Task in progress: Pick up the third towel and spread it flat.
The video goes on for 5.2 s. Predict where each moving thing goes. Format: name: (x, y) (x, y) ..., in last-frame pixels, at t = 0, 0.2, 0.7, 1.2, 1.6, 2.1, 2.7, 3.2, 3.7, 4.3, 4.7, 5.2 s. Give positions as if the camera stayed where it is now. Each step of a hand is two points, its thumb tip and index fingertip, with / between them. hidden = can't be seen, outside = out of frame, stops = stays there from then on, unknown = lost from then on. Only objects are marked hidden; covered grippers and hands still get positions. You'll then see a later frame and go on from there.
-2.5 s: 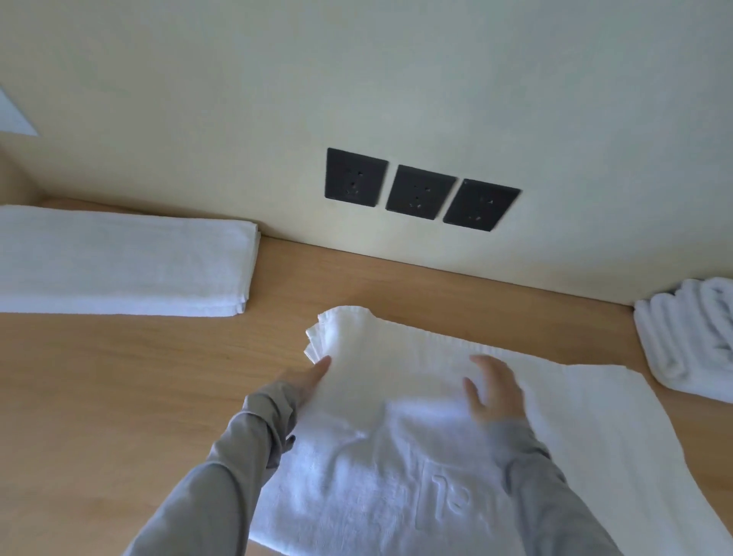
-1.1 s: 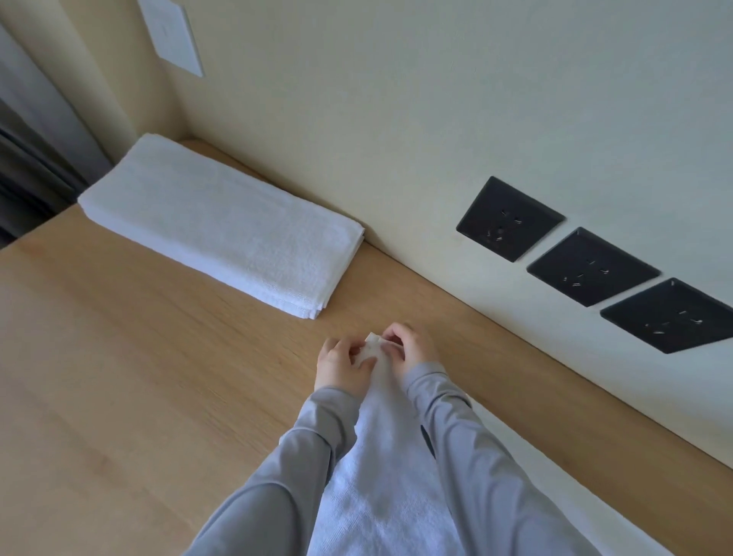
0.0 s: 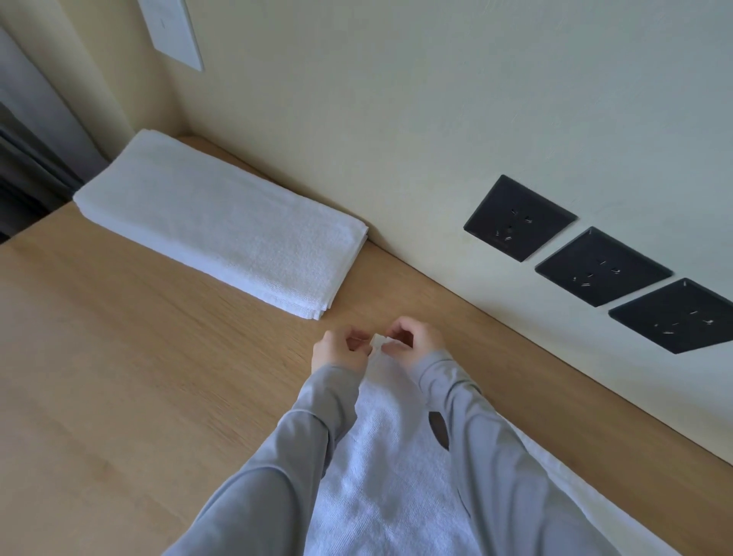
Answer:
white hotel towel: (418, 522) (423, 526) outside outside outside outside outside outside outside hidden hidden hidden
left hand: (363, 342)/(369, 335) (370, 349)/(375, 341) (375, 370)/(382, 355) (386, 375)/(389, 361) (378, 380)/(386, 368) (354, 413)/(343, 414) outside outside (197, 457)/(178, 490) unknown
right hand: (385, 344)/(387, 343) (385, 344)/(388, 342) (394, 349)/(398, 345) (402, 356)/(407, 355) (401, 360)/(406, 359) (399, 351)/(405, 348) (396, 340)/(400, 339) (390, 342)/(392, 335) (530, 298)/(538, 296) unknown

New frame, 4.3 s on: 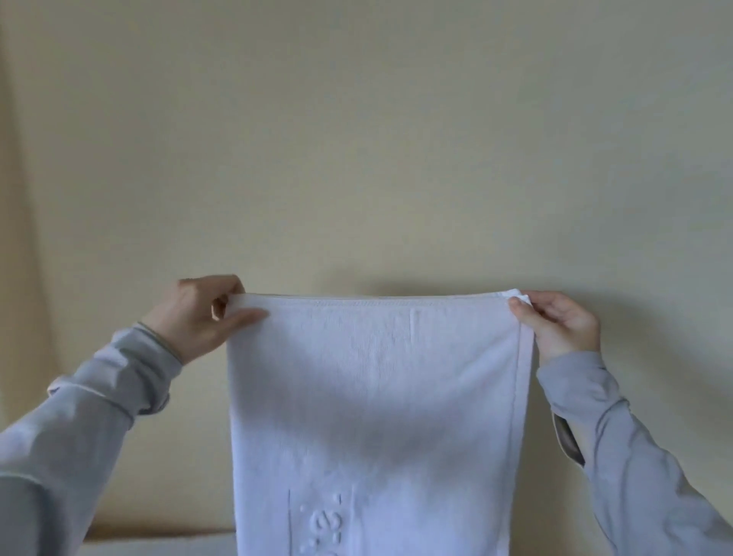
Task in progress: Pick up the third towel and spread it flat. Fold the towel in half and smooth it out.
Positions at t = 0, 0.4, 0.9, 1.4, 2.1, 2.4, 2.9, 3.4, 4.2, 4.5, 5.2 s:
white hotel towel: (378, 481) (415, 434) (470, 444) outside outside outside outside outside outside outside outside
left hand: (268, 311)/(237, 314) (276, 217)/(257, 214) (355, 212)/(339, 209) (672, 244)/(603, 255) outside outside outside outside outside outside outside
right hand: (508, 298)/(521, 292) (584, 217)/(611, 207) (674, 227)/(688, 208) outside outside outside outside outside outside outside outside

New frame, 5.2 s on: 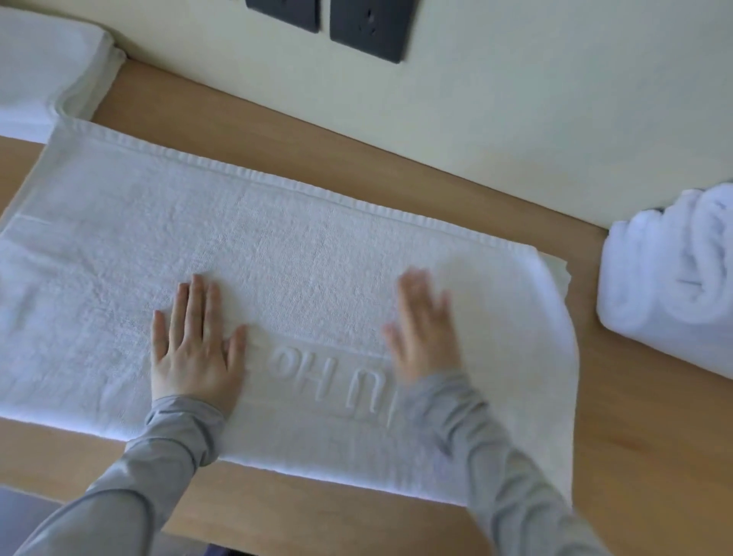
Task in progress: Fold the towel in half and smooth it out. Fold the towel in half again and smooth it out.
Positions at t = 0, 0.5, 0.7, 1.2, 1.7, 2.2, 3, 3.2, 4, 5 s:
white hotel towel: (304, 304) (283, 319) (292, 317) (307, 318) (306, 312) (301, 313) (303, 316) (303, 320) (355, 334) (178, 306)
left hand: (239, 326)/(209, 284) (271, 331)/(245, 290) (409, 349)/(377, 298) (430, 356)/(403, 312) (428, 353)/(401, 312) (428, 353)/(402, 310) (432, 357)/(401, 310) (412, 367)/(376, 333) (528, 477)/(514, 495) outside
right hand: (394, 322)/(407, 279) (548, 402)/(573, 376) (573, 326)/(583, 302) (564, 269)/(555, 259) (563, 274)/(565, 276) (474, 312)/(459, 284) (534, 426)/(556, 387) (541, 334)/(543, 296) (541, 265)/(540, 235) (83, 25)/(82, 13)

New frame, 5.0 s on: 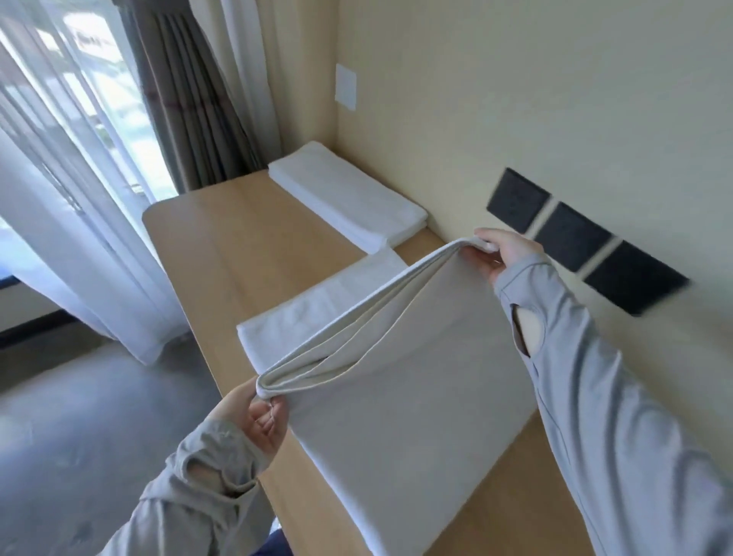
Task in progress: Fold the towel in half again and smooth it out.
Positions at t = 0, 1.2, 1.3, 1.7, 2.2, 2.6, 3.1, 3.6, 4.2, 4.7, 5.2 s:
white hotel towel: (407, 390) (379, 357) (384, 362) (387, 359) (389, 366) (389, 370) (383, 366) (383, 374) (390, 386) (393, 393) (396, 408)
left hand: (284, 375)/(284, 391) (282, 352)/(266, 341) (290, 364)/(273, 351) (300, 359)/(290, 331) (292, 356)/(274, 355) (286, 347)/(270, 348) (327, 351)/(320, 333) (329, 348)/(319, 331) (406, 458)/(375, 424) (455, 514)/(413, 464) (323, 410)/(273, 413)
right hand: (470, 239)/(480, 239) (412, 287)/(416, 280) (429, 296)/(428, 291) (423, 276)/(422, 275) (419, 284)/(422, 282) (416, 277)/(423, 276) (352, 327)/(355, 301) (351, 374)/(351, 342) (423, 431)/(418, 394) (448, 456)/(442, 414) (480, 348)/(496, 342)

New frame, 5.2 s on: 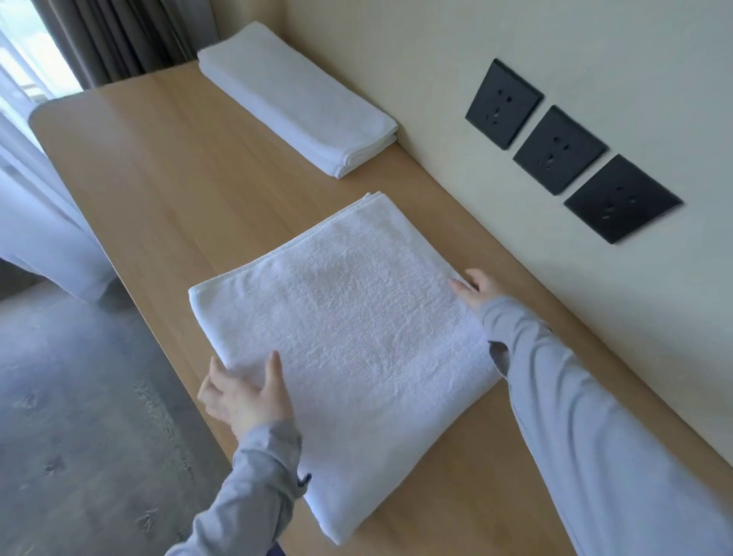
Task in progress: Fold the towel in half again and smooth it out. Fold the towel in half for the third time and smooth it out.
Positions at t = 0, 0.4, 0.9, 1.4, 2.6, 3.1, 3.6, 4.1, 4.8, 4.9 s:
white hotel towel: (355, 344) (349, 335) (412, 378) (417, 382) (436, 361) (438, 355) (440, 350) (447, 345) (435, 338) (437, 340)
left hand: (271, 351)/(214, 357) (260, 312)/(245, 325) (392, 284)/(384, 247) (329, 419)/(345, 368) (424, 256)/(417, 244) (410, 252)/(398, 259) (428, 245)/(411, 221) (461, 336)/(489, 317) (429, 274)/(438, 244) (429, 274)/(441, 240)
right hand: (446, 279)/(464, 272) (435, 270)/(469, 269) (505, 463)/(539, 473) (357, 502)/(412, 447) (535, 403)/(536, 392) (551, 416)/(550, 419) (560, 393)/(560, 410) (467, 335)/(483, 328) (514, 380)/(553, 375) (513, 384)/(559, 374)

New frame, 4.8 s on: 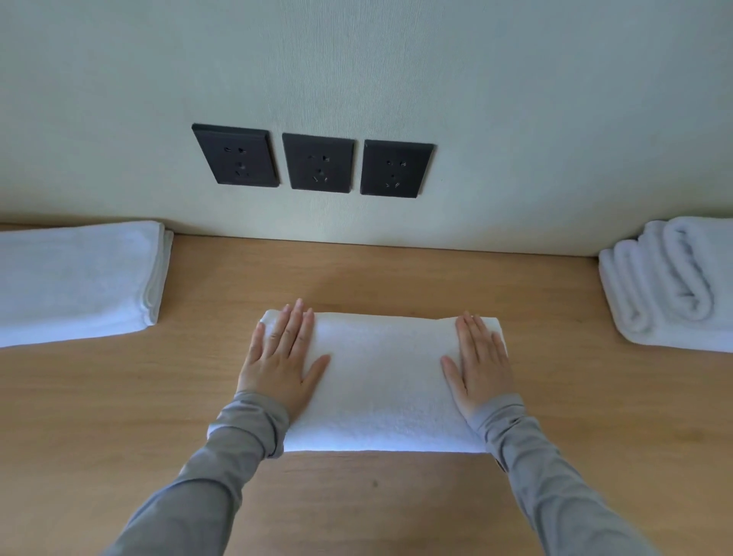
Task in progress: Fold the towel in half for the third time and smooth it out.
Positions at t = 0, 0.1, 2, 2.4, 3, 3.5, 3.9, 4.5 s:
white hotel towel: (372, 384) (375, 387) (252, 365) outside outside outside outside outside
left hand: (322, 352)/(303, 309) (323, 354)/(303, 307) (118, 380)/(145, 407) outside outside outside outside outside

